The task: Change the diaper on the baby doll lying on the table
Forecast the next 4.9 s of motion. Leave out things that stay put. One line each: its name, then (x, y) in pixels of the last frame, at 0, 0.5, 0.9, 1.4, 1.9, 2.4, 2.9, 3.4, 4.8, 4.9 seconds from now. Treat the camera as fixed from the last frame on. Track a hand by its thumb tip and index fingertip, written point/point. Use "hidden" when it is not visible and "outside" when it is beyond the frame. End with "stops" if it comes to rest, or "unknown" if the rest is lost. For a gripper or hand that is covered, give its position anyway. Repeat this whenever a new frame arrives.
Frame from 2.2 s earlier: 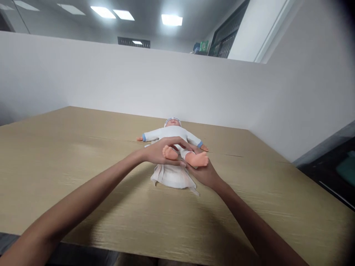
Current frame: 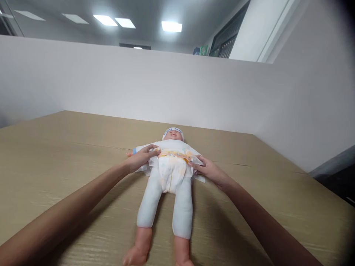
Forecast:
white diaper with orange print: (172, 169) (172, 177) (171, 176) (170, 177) (171, 170) (168, 174) (169, 175) (168, 174) (172, 174) (172, 174)
left hand: (161, 150)/(161, 150) (195, 164)/(190, 160) (195, 175)/(190, 162) (190, 174)/(189, 155) (146, 160)/(148, 155) (146, 168)/(139, 169) (164, 152)/(163, 159) (161, 151)/(160, 151) (168, 188)/(161, 190) (167, 188)/(162, 188)
right hand: (188, 162)/(187, 159) (200, 177)/(206, 177) (202, 172)/(208, 181) (183, 157)/(184, 159) (188, 167)/(183, 157) (156, 159)/(158, 157) (160, 158)/(157, 148) (167, 151)/(163, 146) (176, 195)/(175, 196) (177, 195)/(175, 193)

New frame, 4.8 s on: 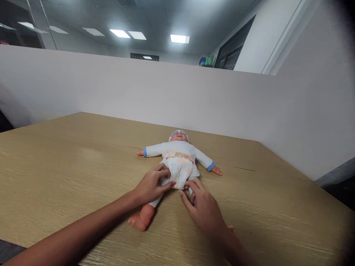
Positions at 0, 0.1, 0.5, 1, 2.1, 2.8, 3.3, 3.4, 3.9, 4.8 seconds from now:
baby doll in white outfit: (179, 157) (179, 157) (179, 157) (179, 157) (179, 157) (179, 157) (179, 157) (179, 157) (179, 157) (195, 200)
left hand: (176, 182)/(169, 184) (175, 182)/(170, 182) (175, 182)/(170, 183) (174, 179)/(164, 169) (175, 179)/(171, 180) (174, 178)/(173, 177) (173, 175)/(169, 177) (173, 176)/(169, 177) (158, 168)/(161, 160) (159, 197)/(156, 182)
right hand: (183, 189)/(182, 190) (183, 189)/(182, 188) (183, 193)/(182, 188) (188, 182)/(196, 180) (184, 184)/(186, 186) (183, 187)/(185, 191) (186, 183)/(188, 187) (187, 183)/(189, 186) (210, 185)/(209, 176) (206, 187)/(203, 174)

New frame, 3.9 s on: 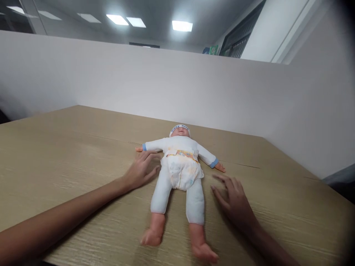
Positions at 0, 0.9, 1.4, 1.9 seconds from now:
baby doll in white outfit: (181, 156) (199, 202) hidden hidden
left hand: (159, 165)/(162, 157) (160, 198)/(156, 181) outside outside
right hand: (214, 184)/(213, 174) (210, 186)/(206, 172) outside outside

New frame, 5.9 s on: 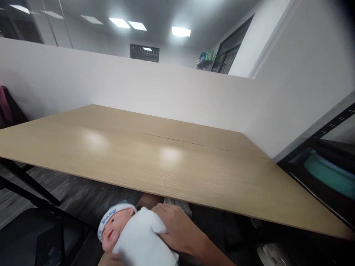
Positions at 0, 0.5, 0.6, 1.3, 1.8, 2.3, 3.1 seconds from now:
baby doll in white outfit: (145, 245) (168, 237) (175, 227) (182, 173) (181, 154) (180, 138) (180, 137)
right hand: (156, 232)/(154, 223) (195, 213)/(189, 195) (202, 197)/(197, 185) unknown

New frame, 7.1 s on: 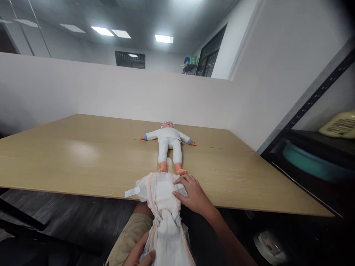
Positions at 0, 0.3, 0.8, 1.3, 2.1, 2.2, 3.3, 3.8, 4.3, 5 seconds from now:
baby doll in white outfit: (169, 139) (169, 139) (169, 139) (169, 139) (169, 138) (169, 138) (171, 130) (168, 130) (169, 137) (169, 139)
white diaper with orange print: (165, 214) (166, 211) (165, 204) (167, 202) (168, 196) (168, 197) hidden (168, 160) stops
right hand: (175, 191)/(175, 185) (173, 191)/(174, 186) (190, 181)/(187, 184) (174, 189)/(173, 176) (167, 192)/(164, 174) (167, 192)/(164, 174) unknown

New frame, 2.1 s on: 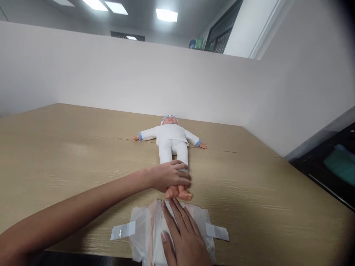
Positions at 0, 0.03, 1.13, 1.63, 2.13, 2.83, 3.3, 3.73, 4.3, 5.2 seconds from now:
baby doll in white outfit: (172, 142) (172, 142) (173, 129) (170, 131) (172, 141) (171, 142) (172, 139) stops
white diaper with orange print: (169, 235) (169, 236) hidden (169, 171) (169, 171) (169, 171) (169, 172) (174, 152) (173, 143) (170, 158)
left hand: (175, 190)/(186, 188) (177, 190)/(185, 188) (191, 127)/(191, 125) (192, 145)/(197, 138) (167, 167)/(175, 157) (143, 174)/(160, 172) (158, 186)/(160, 172) (161, 143)/(163, 145) (167, 127)/(169, 131) (173, 132)/(171, 132)

